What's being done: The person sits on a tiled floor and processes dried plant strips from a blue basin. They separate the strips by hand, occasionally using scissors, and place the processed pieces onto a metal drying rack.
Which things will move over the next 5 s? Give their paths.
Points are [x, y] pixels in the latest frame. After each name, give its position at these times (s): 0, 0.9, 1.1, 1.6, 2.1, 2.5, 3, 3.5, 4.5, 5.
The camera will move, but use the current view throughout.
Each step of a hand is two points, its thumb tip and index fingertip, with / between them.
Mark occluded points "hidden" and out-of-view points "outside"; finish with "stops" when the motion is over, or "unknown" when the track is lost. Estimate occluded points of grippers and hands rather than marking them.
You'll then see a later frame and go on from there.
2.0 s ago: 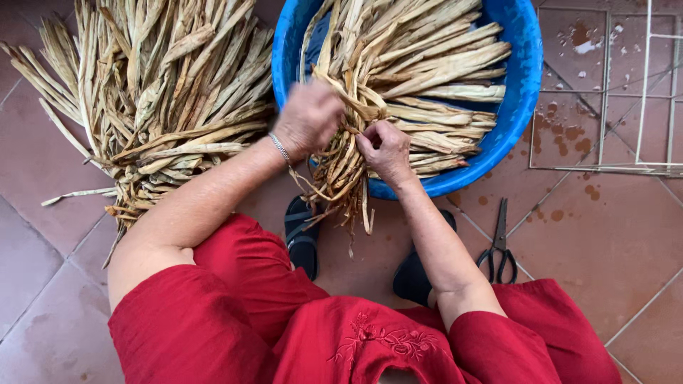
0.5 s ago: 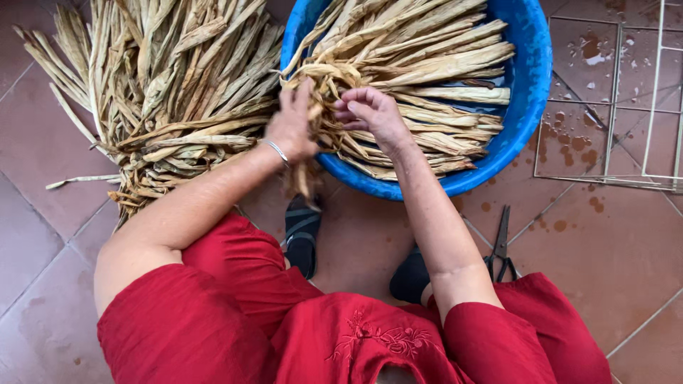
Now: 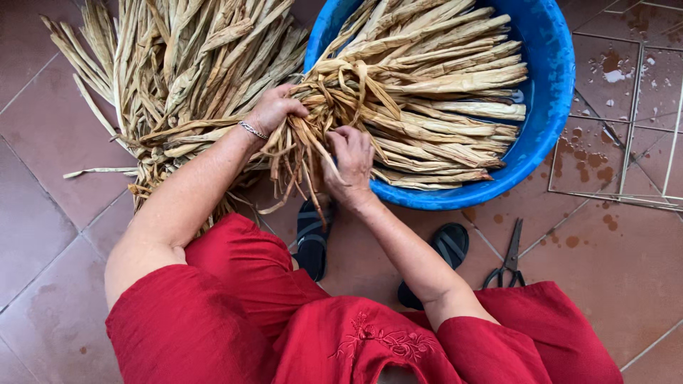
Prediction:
tied bundle of dried plant strips: [390, 101] [401, 91] [403, 91] [405, 92] [401, 92] [402, 86] [406, 87] [405, 89] [424, 86] [427, 84]
left hand: [307, 111]/[311, 93] [308, 106]/[315, 88] [321, 101]/[316, 93] [335, 92]/[326, 101] [328, 106]/[333, 104] [349, 141]/[327, 76] [326, 131]/[311, 73] [328, 88]/[320, 79] [348, 20]/[352, 6] [373, 109]/[376, 94]
right hand: [326, 154]/[330, 134] [338, 114]/[341, 108] [332, 110]/[340, 110] [345, 111]/[348, 111] [345, 119]/[357, 111] [343, 111]/[349, 98] [360, 127]/[360, 83] [342, 131]/[340, 112] [367, 75]/[384, 54] [432, 62]/[400, 59]

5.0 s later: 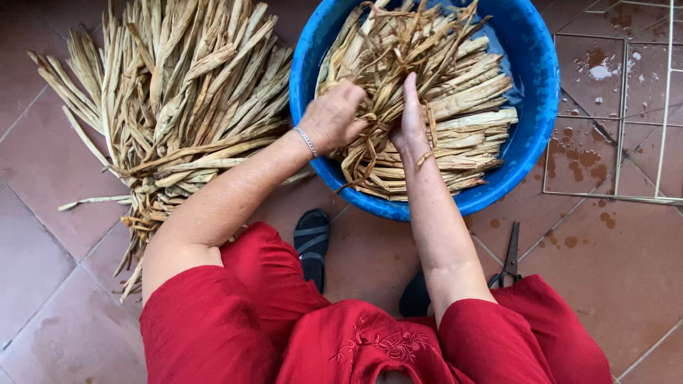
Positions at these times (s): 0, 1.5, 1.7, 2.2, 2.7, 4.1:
left hand: [360, 124]/[362, 110] [363, 122]/[359, 119] [367, 126]/[362, 116] [357, 108]/[351, 107] [350, 100]/[343, 99] [352, 105]/[345, 106]
right hand: [414, 74]/[383, 73] [382, 101]/[388, 90] [375, 101]/[386, 91] [358, 120]/[364, 101] [353, 117]/[376, 90] [359, 108]/[384, 88]

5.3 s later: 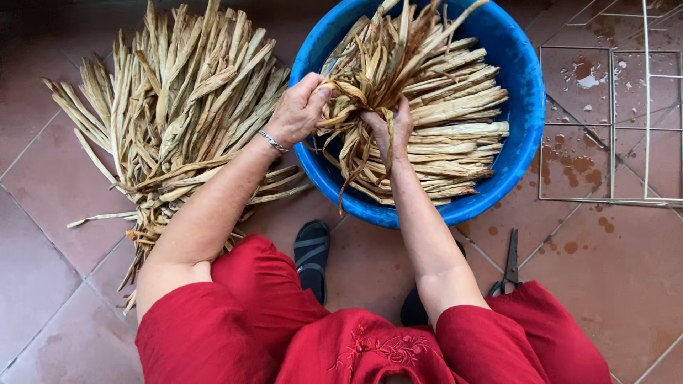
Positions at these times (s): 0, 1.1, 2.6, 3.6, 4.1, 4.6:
tied bundle of dried plant strips: [403, 94] [399, 92] [398, 99] [365, 97] [380, 101] [380, 101]
long dried plant strip: [333, 87] [234, 120] [221, 149] [426, 132] [432, 131] [438, 130]
left hand: [329, 91]/[331, 92] [327, 142]/[316, 119] [356, 102]/[326, 67] [277, 82]/[265, 76] [321, 169]/[309, 145] [374, 95]/[389, 95]
right hand: [362, 110]/[388, 88] [357, 109]/[391, 87] [346, 137]/[355, 103] [590, 60]/[569, 66] unknown

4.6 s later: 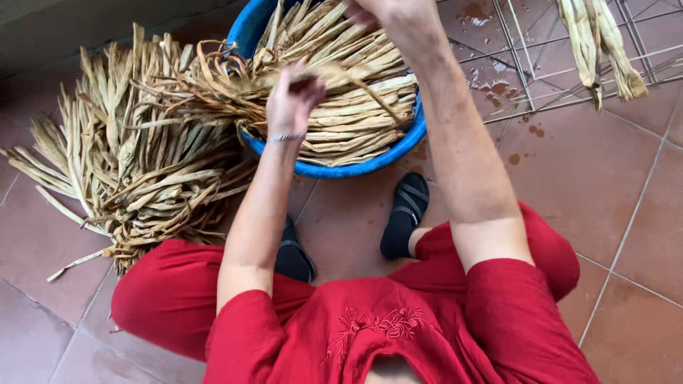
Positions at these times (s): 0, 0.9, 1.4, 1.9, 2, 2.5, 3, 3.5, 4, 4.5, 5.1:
long dried plant strip: [357, 83] [394, 108] [407, 72] [415, 39] [408, 46] [407, 53] [427, 80] [443, 95] [431, 78] [429, 71] [388, 109]
left hand: [295, 69]/[311, 68] [367, 129]/[360, 110] [399, 94]/[389, 57] [411, 60]/[411, 55] [412, 62]/[414, 67] [410, 59]/[411, 80] [423, 86]/[422, 106] [417, 117]/[412, 132] [379, 126]/[371, 136] [318, 118]/[311, 121] [353, 136]/[350, 113]
right hand: outside [395, 121]/[395, 118] [411, 75]/[414, 60] [421, 38]/[407, 34] [417, 39]/[403, 41] [419, 41]/[398, 54] [441, 52]/[433, 60] [482, 41]/[475, 46] [508, 22]/[497, 29] [493, 32]/[482, 39] [430, 76]/[420, 83]

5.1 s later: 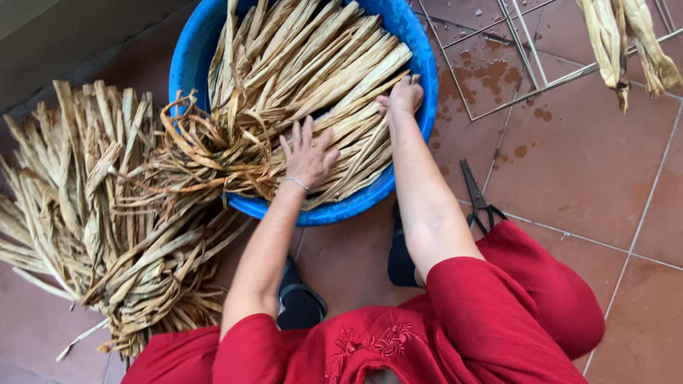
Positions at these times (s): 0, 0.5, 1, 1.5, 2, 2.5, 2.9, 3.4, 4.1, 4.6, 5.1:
long dried plant strip: [368, 115] [377, 132] [404, 95] [403, 93] [378, 144] [397, 119] [349, 119] [346, 116] [360, 120] [362, 125] [358, 132]
wide dried plant strip: hidden hidden [363, 78] [370, 85] [373, 85] [374, 88] [341, 95] [339, 111] [335, 122] [342, 127] [345, 131]
left hand: [337, 157]/[329, 131] [338, 162]/[335, 145] [362, 103]/[356, 95] [369, 110]/[360, 104] [373, 89]/[377, 94] [359, 108]/[357, 101] [325, 104]/[324, 91] [317, 114]/[318, 119] [316, 120]/[310, 119] [331, 138]/[336, 122] [344, 136]/[347, 125]
right hand: [408, 73]/[398, 82] [390, 82]/[393, 81] [378, 89]/[382, 86] [383, 83]/[384, 79] [383, 85]/[370, 84] [417, 47]/[401, 52] [364, 99]/[356, 83] [363, 112]/[369, 115] [356, 126]/[359, 129] [360, 127]/[360, 129] [358, 133]/[357, 133]

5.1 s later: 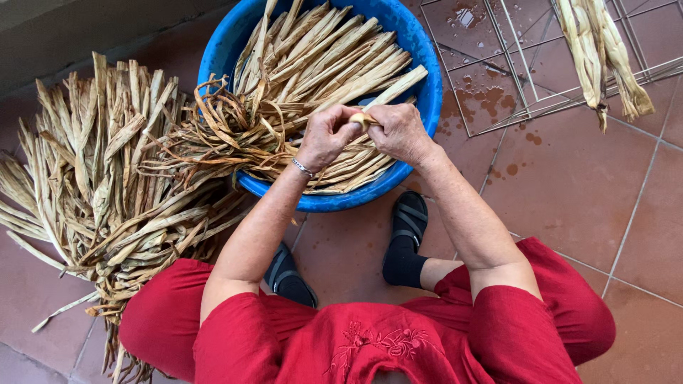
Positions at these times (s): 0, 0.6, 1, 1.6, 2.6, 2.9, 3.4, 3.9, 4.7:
long dried plant strip: [369, 121] [401, 99] [376, 111] [381, 115] [380, 116] [376, 120] [370, 127] [392, 135] [378, 135]
wide dried plant strip: [357, 118] [369, 106] [351, 112] [356, 111] [360, 118] [357, 124] [355, 128] [353, 95] [349, 87]
left hand: [356, 123]/[359, 114] [336, 119]/[337, 110] [336, 120]/[339, 97] [333, 104]/[333, 95] [349, 120]/[349, 130] [351, 130]/[354, 120] [356, 125]/[356, 123] [334, 110]/[337, 105] [334, 117]/[335, 114]
right hand: [370, 120]/[369, 120] [405, 98]/[399, 90] [373, 119]/[368, 109] [379, 119]/[380, 116] [373, 112]/[373, 113] [370, 119]/[368, 117] [365, 124]/[362, 121] [380, 110]/[375, 73] [400, 90]/[393, 60]

